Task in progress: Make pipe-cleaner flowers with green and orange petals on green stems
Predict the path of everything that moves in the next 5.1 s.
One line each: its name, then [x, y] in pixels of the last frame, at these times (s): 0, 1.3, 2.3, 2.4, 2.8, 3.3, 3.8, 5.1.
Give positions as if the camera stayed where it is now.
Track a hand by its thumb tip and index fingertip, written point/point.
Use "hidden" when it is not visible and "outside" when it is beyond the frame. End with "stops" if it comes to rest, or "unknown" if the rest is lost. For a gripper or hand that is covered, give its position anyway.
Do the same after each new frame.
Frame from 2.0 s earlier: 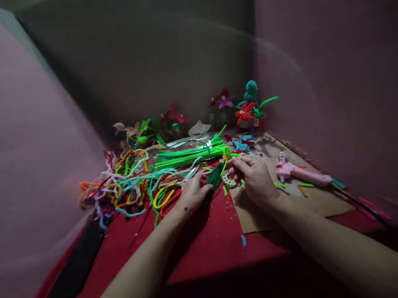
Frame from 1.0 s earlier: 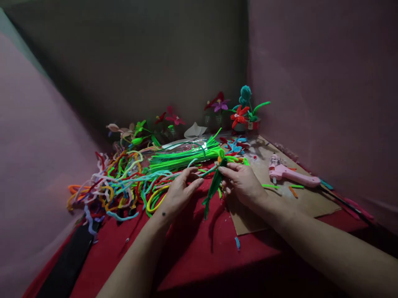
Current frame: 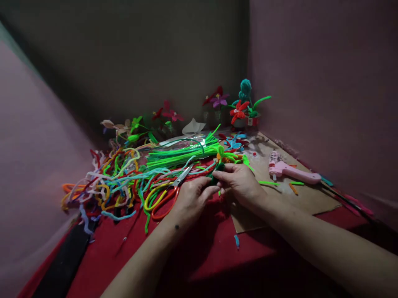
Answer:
dark green pipe-cleaner leaf bundle: [213, 177] [211, 179] [202, 184] stops
left hand: [217, 188]/[220, 190] [216, 188]/[212, 197] [193, 180]/[196, 182] [191, 178]/[194, 180] [179, 145]/[182, 144] [213, 134]/[211, 132] [213, 137]/[210, 134] [198, 161]/[196, 142]
right hand: [212, 173]/[214, 176] [212, 172]/[215, 174] [186, 219]/[188, 226] [177, 235]/[184, 235] [184, 224]/[192, 224] [189, 203]/[196, 204] [189, 201]/[197, 203] [208, 139]/[209, 136]

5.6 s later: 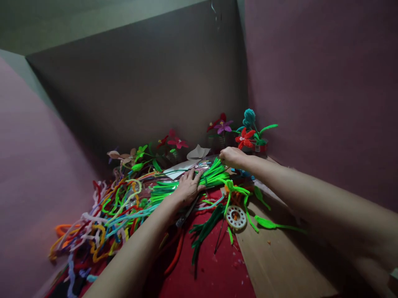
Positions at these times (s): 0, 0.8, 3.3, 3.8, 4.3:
potted red and teal pipe-cleaner flowers: [248, 137] [248, 137] [242, 137] [244, 139] [257, 134]
long dark green pipe cleaners: hidden hidden hidden [224, 129] [239, 132]
right hand: [226, 162]/[224, 163] [250, 94]/[255, 93] [249, 154]/[253, 146] [249, 153]/[250, 142] [251, 147]/[251, 142]

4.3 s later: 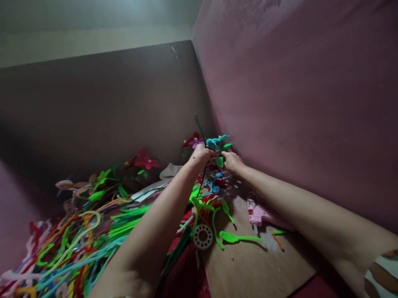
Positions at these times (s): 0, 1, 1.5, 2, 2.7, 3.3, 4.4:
long dark green pipe cleaners: [205, 151] [190, 186] [193, 181] [177, 183] [157, 186] [159, 199] [160, 245]
left hand: [213, 145]/[213, 146] [212, 163]/[210, 160] [211, 163]/[208, 159] unknown
right hand: [218, 163]/[218, 158] [217, 163]/[219, 156] [223, 160]/[224, 159] [226, 178]/[229, 177] [182, 221]/[184, 235] [154, 220]/[157, 206] [150, 261]/[156, 257]

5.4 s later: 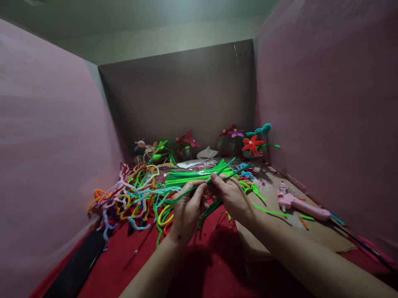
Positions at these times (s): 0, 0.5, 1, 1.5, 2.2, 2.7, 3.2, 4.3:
long dark green pipe cleaners: [205, 183] [199, 192] [206, 192] [201, 195] [219, 185] [211, 184] [217, 187] [234, 187]
left hand: [207, 184]/[206, 184] [208, 189]/[206, 199] [211, 199]/[210, 211] [214, 195]/[213, 199] [216, 200]/[210, 175] [214, 198]/[215, 199] [220, 202]/[216, 205] [225, 207]/[228, 210]
right hand: [213, 175]/[209, 188] [206, 183]/[203, 188] [201, 170]/[193, 175] [198, 166]/[198, 175] [232, 141]/[226, 147] [217, 160]/[214, 162] [222, 155]/[218, 160] [260, 142]/[256, 156]

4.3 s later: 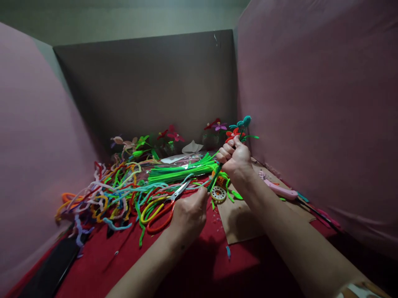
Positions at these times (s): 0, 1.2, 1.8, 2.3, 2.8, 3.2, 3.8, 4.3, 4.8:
long dark green pipe cleaners: [214, 178] [219, 203] [211, 186] [197, 187] [196, 188] [196, 186] [197, 191] [196, 193] [196, 194]
left hand: [206, 198]/[209, 201] [190, 201]/[194, 206] [182, 170]/[179, 164] [198, 186]/[196, 191] [195, 183]/[191, 189] [192, 183]/[194, 179] [193, 190]/[196, 188] [196, 194]/[194, 199] [197, 192]/[194, 198]
right hand: [238, 133]/[234, 147] [235, 203]/[234, 217] [207, 179]/[202, 180] [196, 189]/[198, 197] [197, 187]/[197, 196] [196, 186]/[198, 192] [197, 195]/[200, 201] stops

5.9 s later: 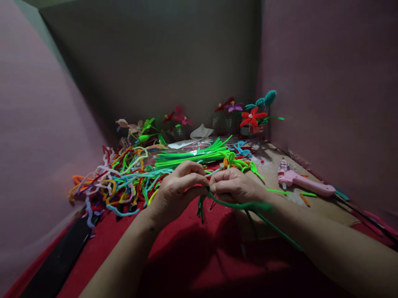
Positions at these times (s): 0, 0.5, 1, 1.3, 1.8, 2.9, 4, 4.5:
long dark green pipe cleaners: [210, 190] [207, 180] [205, 180] [206, 182] [208, 183] [205, 186] [204, 214] [207, 221]
left hand: [206, 188]/[209, 188] [205, 184]/[203, 191] [205, 180]/[202, 185] [203, 179]/[204, 182] [203, 182]/[206, 182] [202, 179]/[199, 181] [190, 175]/[187, 176] [196, 182]/[193, 187]
right hand: [212, 190]/[216, 194] [212, 187]/[219, 200] [208, 183]/[215, 195] [208, 183]/[214, 194] [207, 184]/[215, 196] [206, 192]/[203, 199] [233, 280]/[241, 297] [200, 178]/[200, 182]

